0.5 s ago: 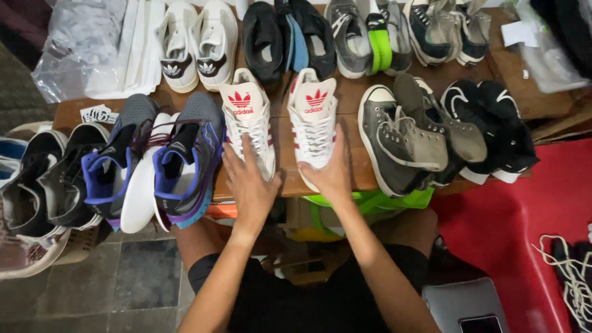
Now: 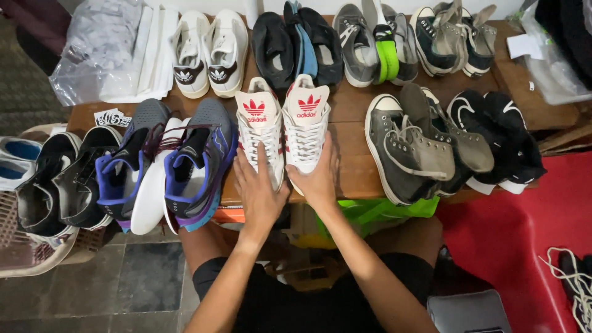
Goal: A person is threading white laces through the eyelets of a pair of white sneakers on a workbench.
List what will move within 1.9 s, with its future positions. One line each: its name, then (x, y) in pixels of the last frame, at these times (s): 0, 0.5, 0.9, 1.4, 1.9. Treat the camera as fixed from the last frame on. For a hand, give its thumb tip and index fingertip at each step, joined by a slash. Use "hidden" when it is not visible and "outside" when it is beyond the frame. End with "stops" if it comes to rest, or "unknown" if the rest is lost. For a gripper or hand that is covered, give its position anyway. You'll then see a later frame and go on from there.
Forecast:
left hand: (284, 188)/(259, 146) (288, 183)/(255, 143) (261, 100)/(255, 93) (258, 98)/(225, 84) (248, 103)/(235, 98)
right hand: (289, 170)/(330, 130) (289, 172)/(332, 131) (306, 108)/(320, 80) (309, 108)/(334, 72) (312, 111)/(321, 96)

